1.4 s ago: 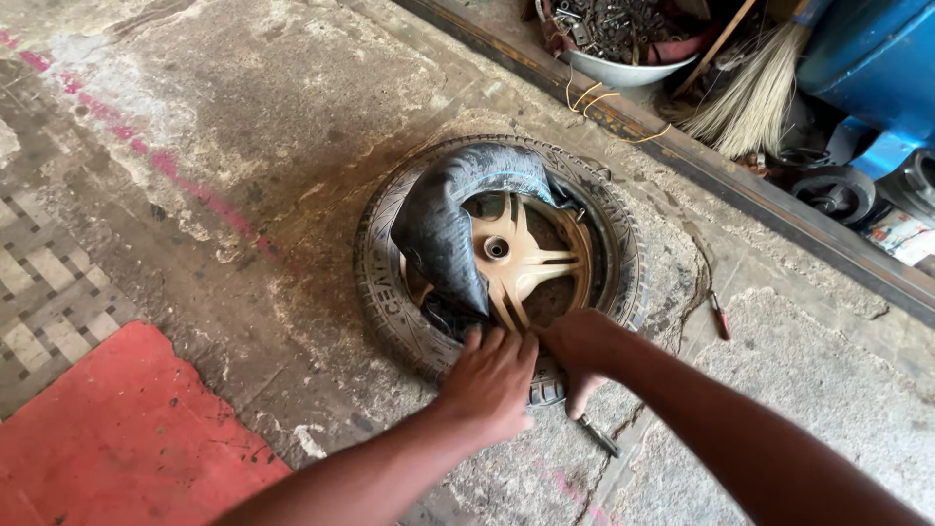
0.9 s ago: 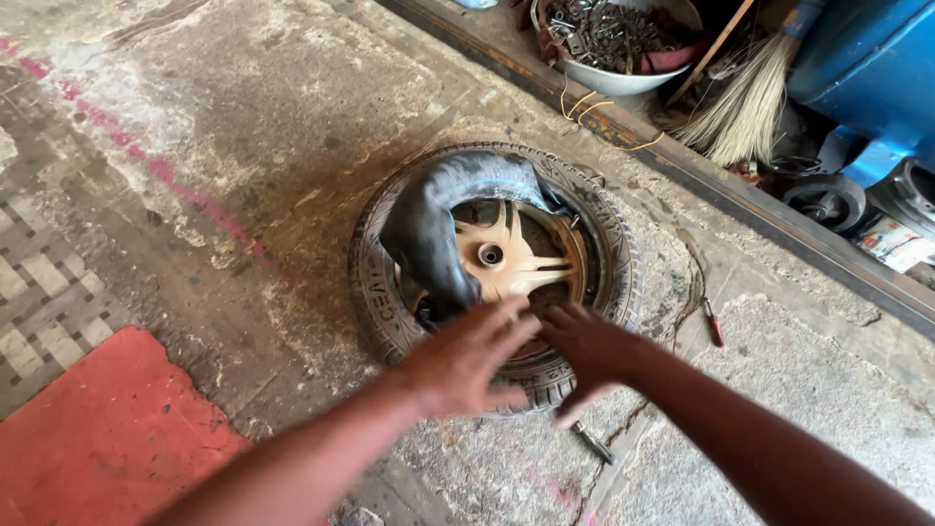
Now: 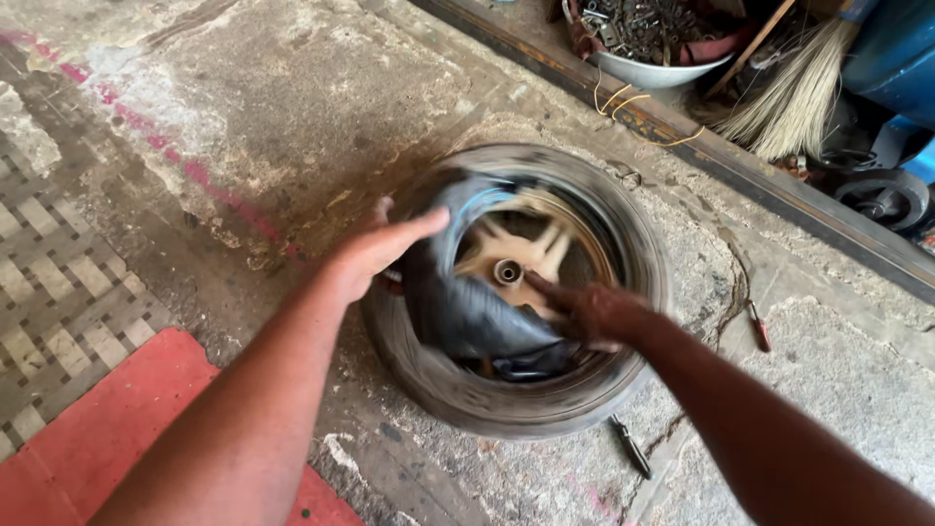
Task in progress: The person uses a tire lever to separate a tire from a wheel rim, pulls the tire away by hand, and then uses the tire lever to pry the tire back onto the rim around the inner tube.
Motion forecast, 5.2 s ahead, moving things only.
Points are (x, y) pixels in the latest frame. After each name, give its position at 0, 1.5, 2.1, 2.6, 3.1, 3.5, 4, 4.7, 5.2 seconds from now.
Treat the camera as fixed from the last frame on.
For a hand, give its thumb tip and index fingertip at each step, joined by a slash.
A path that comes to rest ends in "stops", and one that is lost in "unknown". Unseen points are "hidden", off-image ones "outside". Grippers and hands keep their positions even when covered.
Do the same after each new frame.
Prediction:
black rubber inner tube: (460, 300) (443, 300) (433, 271) (424, 269) (431, 278) (434, 272) (439, 273) (441, 281) (519, 324)
left hand: (442, 223)/(377, 205) (447, 434)/(456, 366) (433, 426)/(458, 352) (429, 439)/(464, 363) (493, 449)/(494, 391) (566, 448)/(542, 350) (567, 444)/(546, 353) (456, 426)/(465, 336) (510, 443)/(519, 339)
right hand: (557, 325)/(539, 277) (527, 456)/(511, 323) (514, 445)/(510, 372) (575, 452)/(511, 350) (587, 441)/(533, 379) (645, 408)/(586, 346) (645, 394)/(572, 335) (582, 417)/(526, 372) (544, 331)/(535, 293)

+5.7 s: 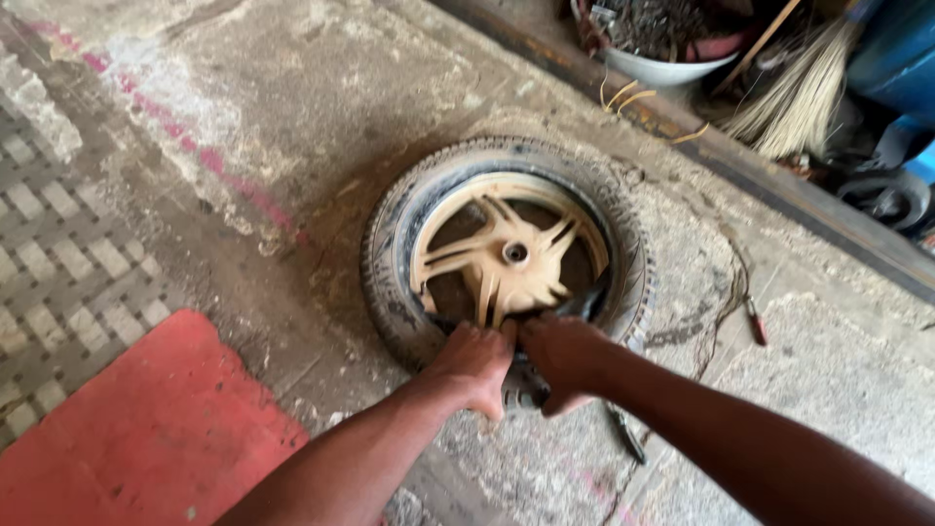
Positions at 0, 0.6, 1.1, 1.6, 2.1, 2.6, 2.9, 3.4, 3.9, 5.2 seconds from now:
left hand: (488, 419)/(491, 349) (461, 429)/(482, 328) (481, 418)/(483, 337) (512, 429)/(508, 349) (547, 398)/(537, 310) (474, 410)/(483, 339) (471, 417)/(483, 333) (407, 369)/(435, 288) (497, 298)/(468, 306) (431, 387)/(444, 337)
right hand: (552, 416)/(533, 347) (557, 436)/(525, 336) (561, 446)/(517, 361) (618, 405)/(555, 318) (622, 371)/(565, 295) (570, 408)/(534, 332) (561, 410)/(522, 336) (558, 404)/(503, 334) (618, 381)/(571, 310) (541, 411)/(519, 335)

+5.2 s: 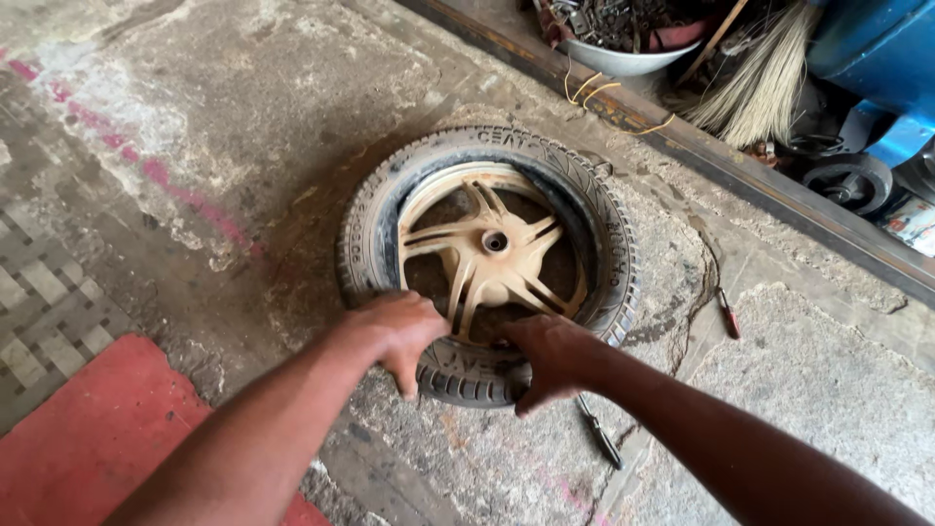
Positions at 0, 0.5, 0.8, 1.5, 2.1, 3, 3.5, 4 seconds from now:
motorcycle wheel with black tire and beige rim: (489, 260) (490, 265) (493, 258) (483, 254) (477, 255) (475, 254) (475, 251) (454, 256)
left hand: (403, 398)/(417, 343) (432, 405)/(442, 360) (455, 416)/(450, 359) (462, 392)/(470, 336) (432, 389)/(448, 322) (433, 395)/(441, 329) (405, 403)/(426, 306) (457, 416)/(436, 327)
right hand: (518, 417)/(494, 338) (522, 409)/(502, 354) (519, 411)/(503, 362) (498, 339)/(486, 332) (484, 347)/(470, 340) (468, 345)/(450, 311) (469, 367)/(464, 295) (548, 390)/(477, 321)

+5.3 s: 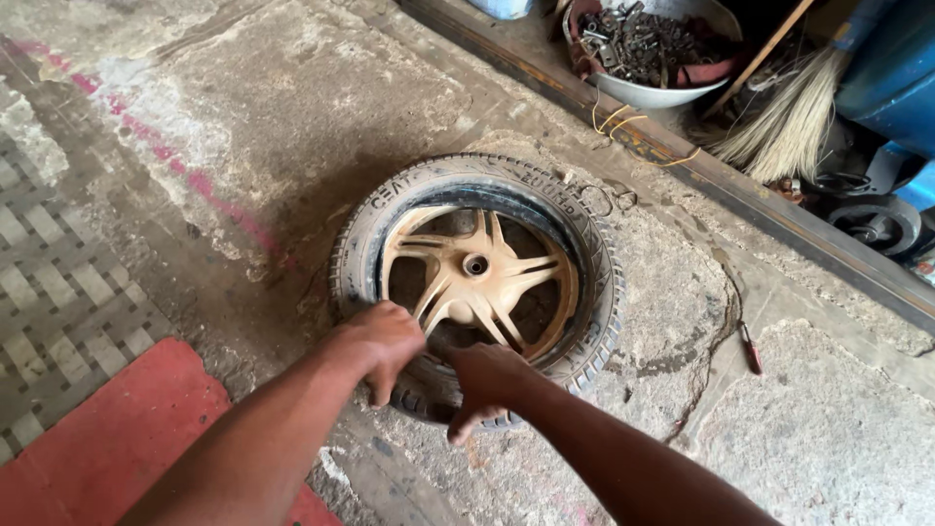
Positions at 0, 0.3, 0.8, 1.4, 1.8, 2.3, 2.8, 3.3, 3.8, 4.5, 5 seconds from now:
left hand: (371, 407)/(396, 362) (489, 452)/(469, 386) (390, 405)/(430, 321) (399, 411)/(432, 344) (550, 448)/(524, 352) (421, 451)/(441, 354) (482, 444)/(467, 398) (483, 439)/(479, 368) (528, 432)/(511, 356) (401, 405)/(431, 343) (385, 408)/(416, 365)
right hand: (461, 444)/(437, 343) (550, 420)/(495, 351) (482, 423)/(473, 327) (485, 442)/(472, 368) (612, 366)/(544, 311) (558, 429)/(510, 349) (561, 433)/(504, 361) (547, 428)/(501, 357) (580, 408)/(516, 359) (480, 436)/(477, 362) (474, 423)/(476, 389)

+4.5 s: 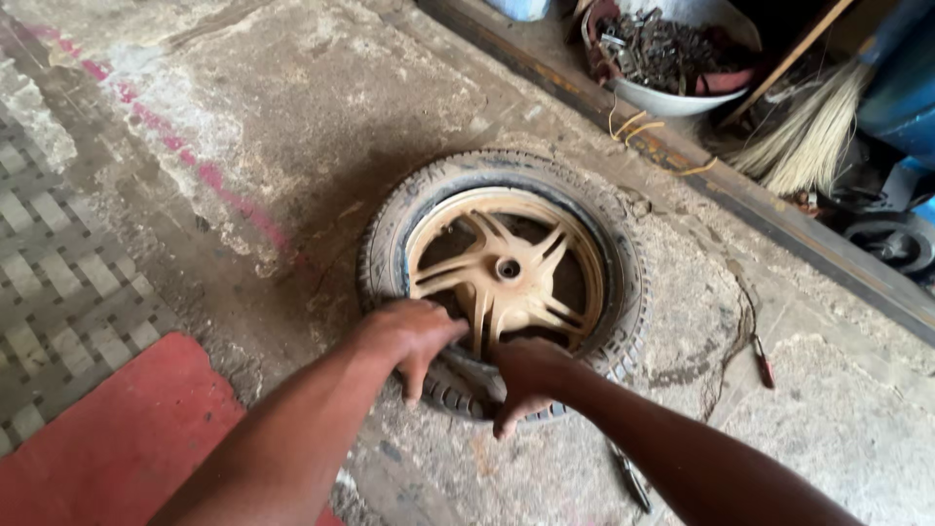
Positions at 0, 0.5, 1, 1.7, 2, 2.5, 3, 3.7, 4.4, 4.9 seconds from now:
motorcycle wheel with black tire and beige rim: (505, 282) (514, 287) (530, 261) (523, 276) (528, 267) (523, 265) (527, 280) (527, 282) (534, 275) (526, 271)
left hand: (419, 408)/(448, 345) (402, 411)/(433, 367) (539, 417)/(523, 339) (459, 413)/(479, 338) (491, 416)/(501, 361) (543, 412)/(532, 343) (560, 427)/(550, 352) (550, 424)/(540, 355) (551, 387)/(535, 344) (541, 374)/(535, 346)
right hand: (501, 443)/(496, 366) (495, 429)/(494, 393) (601, 405)/(574, 344) (553, 432)/(518, 352) (617, 405)/(557, 341) (644, 384)/(586, 326) (560, 298)/(568, 229) (597, 248)/(613, 205) (449, 270)/(448, 246) (449, 256)/(447, 241)

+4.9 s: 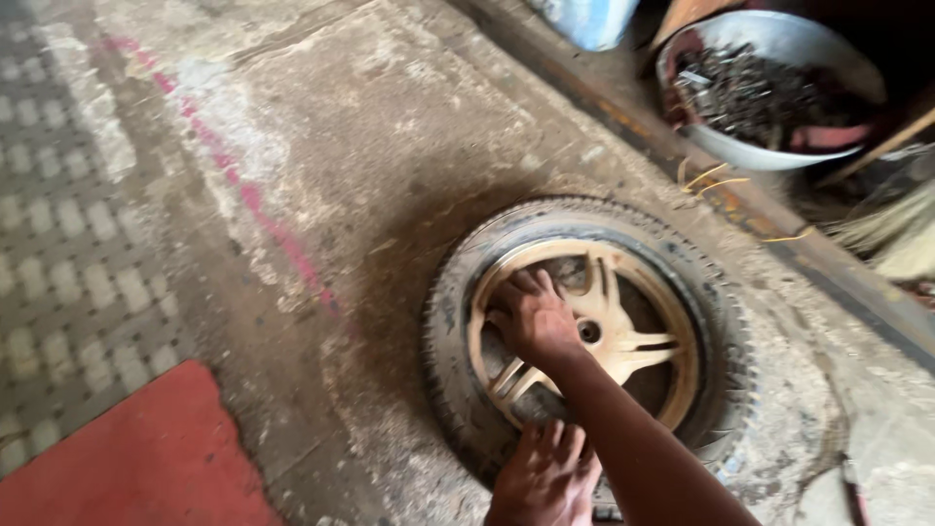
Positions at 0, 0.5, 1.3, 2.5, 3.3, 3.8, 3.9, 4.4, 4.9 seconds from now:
motorcycle wheel with black tire and beige rim: (587, 351) (590, 355) (663, 406) (722, 509) (694, 429) (694, 427) (676, 398) (773, 382) (687, 334)
left hand: (597, 481)/(591, 443) (605, 490)/(595, 453) (603, 309)/(547, 177) outside/(654, 202) (708, 408)/(746, 172) (737, 519)/(708, 190) (687, 495)/(568, 204) (832, 461)/(751, 180) (746, 349)/(581, 187)
right hand: (499, 320)/(498, 302) (593, 289)/(612, 295) (637, 322)/(634, 307) (846, 369)/(763, 357) (824, 315)/(705, 256) (788, 301)/(722, 278) (792, 291)/(740, 292) (580, 426)/(573, 414) (672, 381)/(652, 364)

